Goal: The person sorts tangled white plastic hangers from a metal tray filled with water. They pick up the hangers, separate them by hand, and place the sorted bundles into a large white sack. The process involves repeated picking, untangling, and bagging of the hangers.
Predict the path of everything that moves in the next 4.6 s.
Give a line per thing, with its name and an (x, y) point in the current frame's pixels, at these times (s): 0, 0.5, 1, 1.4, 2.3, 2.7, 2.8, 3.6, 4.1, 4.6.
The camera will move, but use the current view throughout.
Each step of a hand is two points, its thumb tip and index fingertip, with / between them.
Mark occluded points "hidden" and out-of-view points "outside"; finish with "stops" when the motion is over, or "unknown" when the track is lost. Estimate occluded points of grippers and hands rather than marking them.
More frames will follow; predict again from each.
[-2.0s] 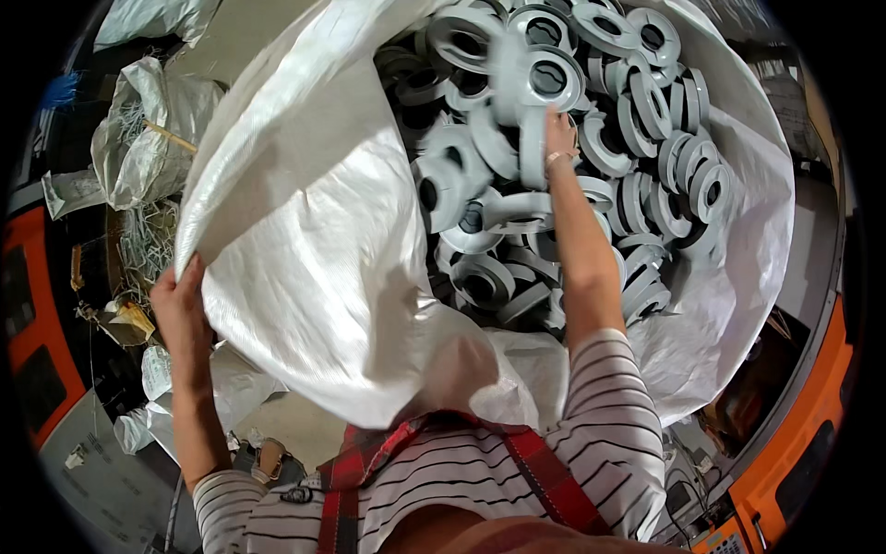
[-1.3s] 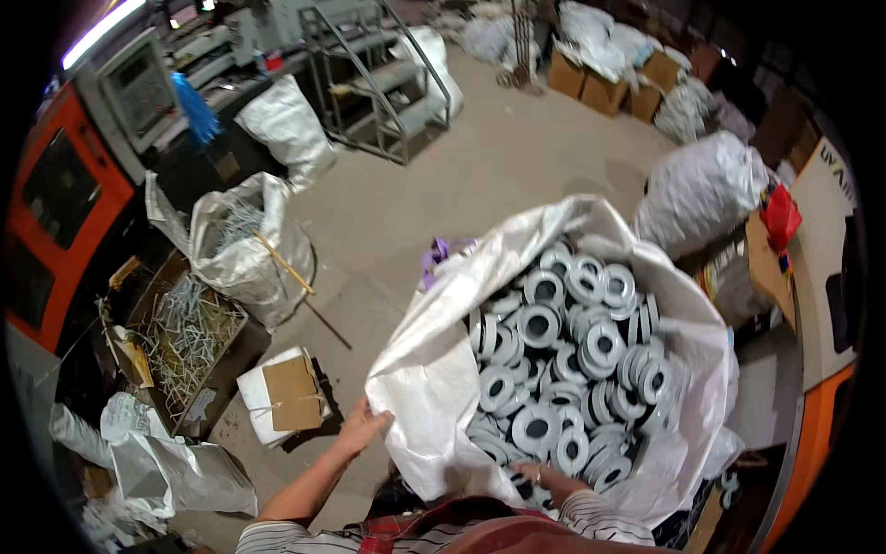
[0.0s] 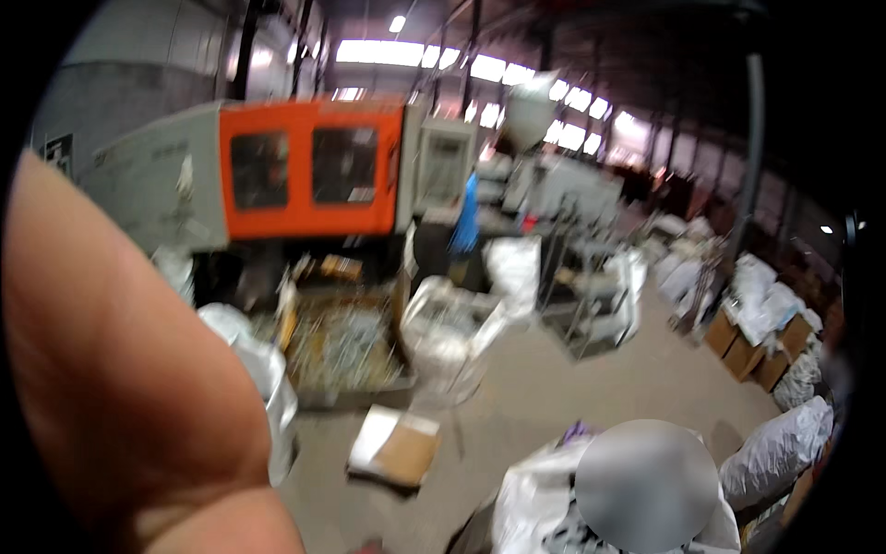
long bamboo stick: (446, 371) (446, 371) (446, 371) (446, 371) (446, 371) (446, 371) (446, 371) (446, 371) (438, 346) (445, 309)
open white woven sack: (263, 395) (263, 395) (226, 366) (226, 405) stops
left hand: (322, 478)/(245, 445) (144, 302)/(138, 253) (267, 385)/(267, 387) (290, 417)/(288, 419) (272, 406)/(270, 413) (315, 397)/(313, 406) (320, 394)/(318, 403) (339, 382)/(338, 382) (335, 389)/(333, 389) (331, 393)/(329, 392)
right hand: outside outside (422, 512)/(428, 515) (418, 448)/(426, 447) (367, 379)/(368, 382) (387, 378)/(388, 381) (387, 379)/(389, 380) (387, 357)/(383, 350) (447, 351)/(451, 351) (458, 310)/(458, 308)

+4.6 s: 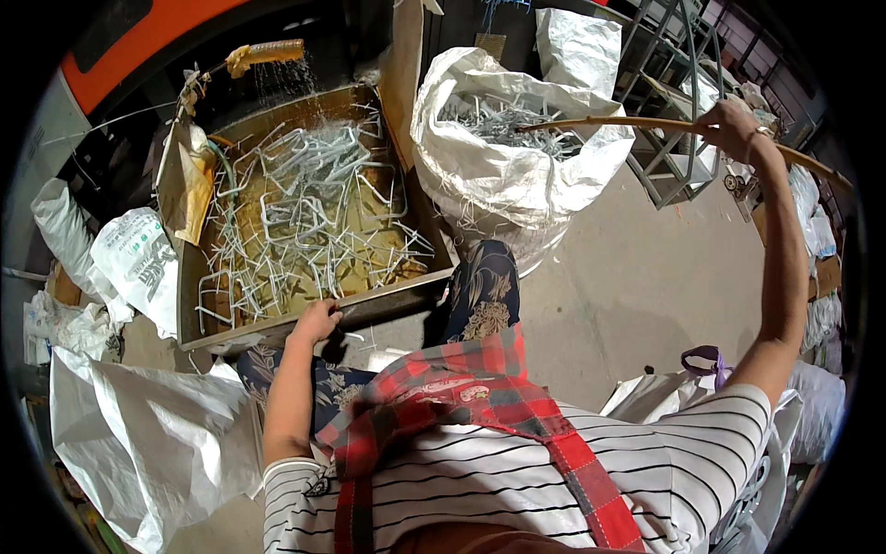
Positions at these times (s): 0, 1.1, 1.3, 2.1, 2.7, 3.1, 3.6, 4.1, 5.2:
long bamboo stick: (692, 127) (496, 48) (455, 53) (431, 146) (473, 163) (482, 123) (451, 174) (365, 179) (363, 126)
left hand: (333, 317)/(329, 310) (348, 291)/(348, 277) (339, 298)/(337, 282) (311, 291)/(305, 274) (316, 304)/(311, 285) (311, 304)/(306, 284) (308, 300)/(302, 282) (309, 302)/(302, 282) (310, 307)/(304, 289)
right hand: (696, 134)/(687, 127) (530, 53)/(518, 45) (388, 77)/(393, 77) (381, 171)/(385, 170) (472, 169)/(463, 166) (436, 133)/(441, 132) (415, 174)/(419, 178) (347, 185)/(352, 187) (331, 129)/(337, 129)

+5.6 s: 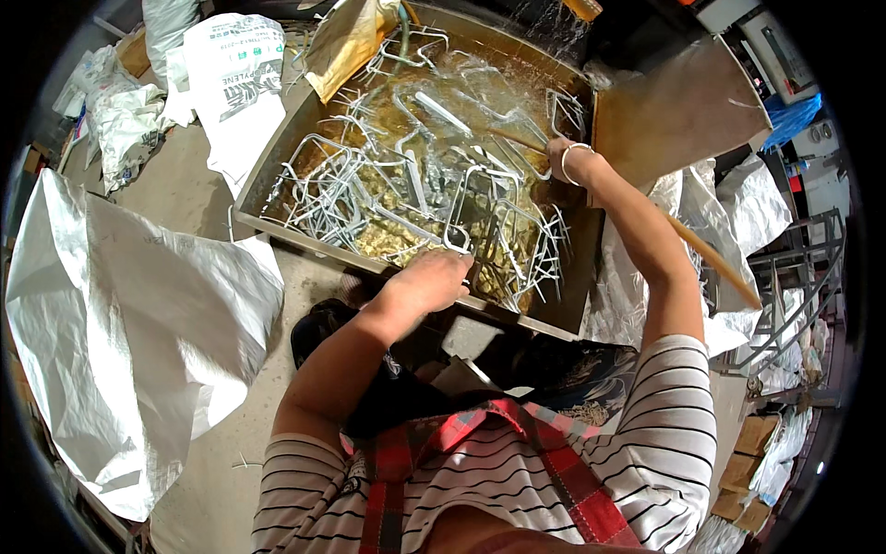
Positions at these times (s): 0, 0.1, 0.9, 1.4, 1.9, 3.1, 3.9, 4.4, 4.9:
long bamboo stick: (623, 191) (625, 206) (735, 416) (746, 416) (698, 362) stops
bundle of white plastic hangers: hidden hidden hidden hidden hidden (507, 223) (501, 219) (441, 199) (377, 179)
left hand: (462, 288)/(459, 263) (465, 289)/(462, 265) (454, 243)/(445, 213) (385, 191)/(380, 178) (329, 218)/(322, 207) (416, 194)/(418, 195) (409, 197)/(412, 196) (435, 183)/(438, 189) (367, 148)/(378, 160)
right hand: (552, 164)/(552, 161) (572, 188)/(575, 184) (742, 476)/(748, 459) (749, 424)/(752, 417) (643, 247)/(643, 236) (511, 217)/(523, 226) (488, 230)/(497, 232) (450, 248)/(462, 204) (552, 217)/(550, 210)

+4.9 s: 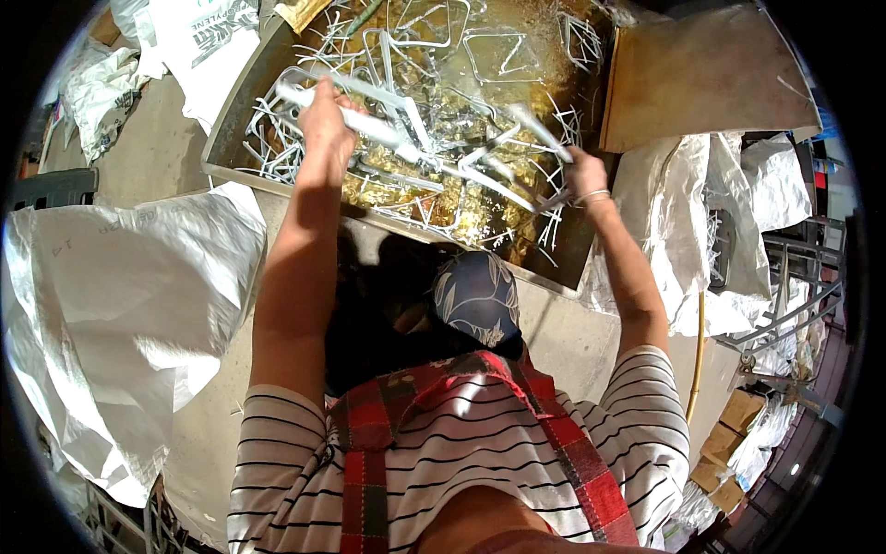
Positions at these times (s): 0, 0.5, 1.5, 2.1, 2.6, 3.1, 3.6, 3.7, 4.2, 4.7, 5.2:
bundle of white plastic hangers: (353, 114) (437, 118) (376, 87) (426, 100) (397, 94) (323, 89) (329, 103) (313, 111) (319, 91) (427, 117) (379, 86)
left hand: (340, 79)/(353, 92) (456, 126)/(447, 112) (411, 95)/(405, 78) (439, 105)/(431, 87) (367, 77)/(373, 78) (372, 94)/(367, 85) (320, 81)/(325, 80) (297, 79)/(307, 78) (367, 96)/(362, 86) (460, 123)/(453, 110) (362, 80)/(363, 72)
right hand: (560, 161)/(559, 151) (485, 105)/(471, 75) (530, 83)/(534, 64) (481, 53)/(476, 23) (475, 111)/(469, 110) (500, 102)/(488, 77) (467, 113)/(466, 98) (467, 154)/(460, 133) (514, 131)/(513, 124) (480, 99)/(469, 75) (515, 98)/(521, 79)

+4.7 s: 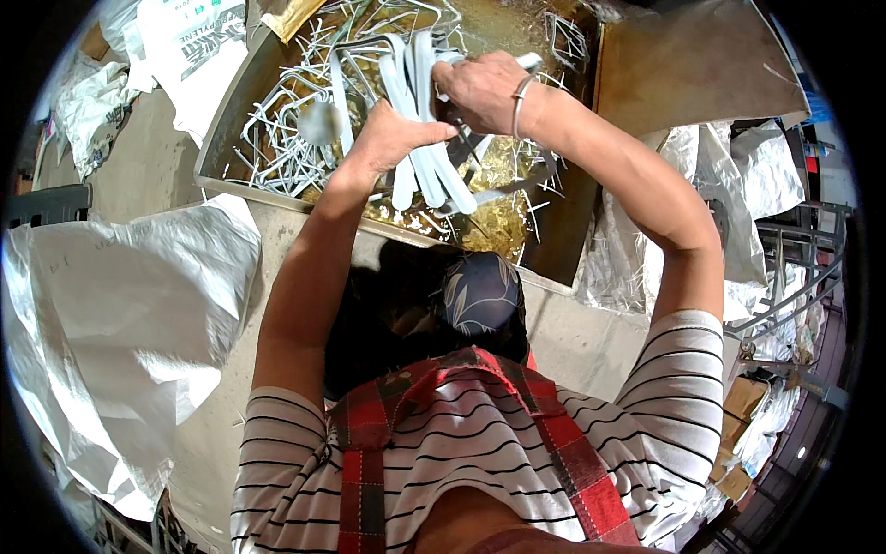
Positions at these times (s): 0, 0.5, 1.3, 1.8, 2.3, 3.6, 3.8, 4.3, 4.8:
bundle of white plastic hangers: (415, 122) (367, 93) (302, 81) (391, 116) (369, 95) (361, 81) (363, 78) (354, 80) (402, 120)
thin branched plastic scrap: hidden hidden hidden hidden (389, 195) (514, 134) (480, 119) hidden hidden
left hand: (448, 127)/(440, 113) (349, 88)/(350, 80) (337, 91)/(322, 79) (408, 126)/(408, 99) (338, 76)/(351, 87) (313, 69)/(325, 69) (301, 73)/(318, 74) (364, 101)/(359, 92) (416, 181)/(415, 151)
right hand: (466, 101)/(455, 79) (502, 99)/(507, 80) (527, 119)/(523, 109) (469, 71)/(468, 54) (404, 175)/(392, 116) (484, 134)/(491, 114) (456, 134)/(461, 117) (732, 165)/(759, 167) (440, 81)/(426, 84)

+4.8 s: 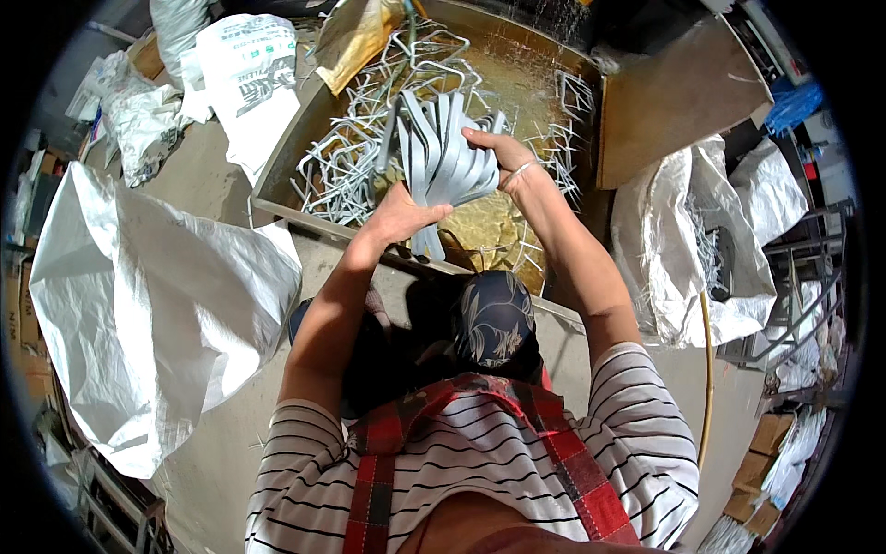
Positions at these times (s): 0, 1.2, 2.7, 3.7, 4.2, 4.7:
bundle of white plastic hangers: (439, 159) (377, 181) (440, 195) (455, 197) (454, 212) (365, 250)
left hand: (450, 207)/(448, 185) (373, 150)/(385, 149) (374, 176)/(413, 157) (397, 161)/(447, 144) (400, 164)/(457, 141) (261, 262)/(333, 210)
right hand: (467, 129)/(457, 132) (461, 230)/(433, 173) (467, 207)/(461, 175) (472, 211)/(458, 208) (466, 186)/(426, 189) (411, 218)/(390, 209)

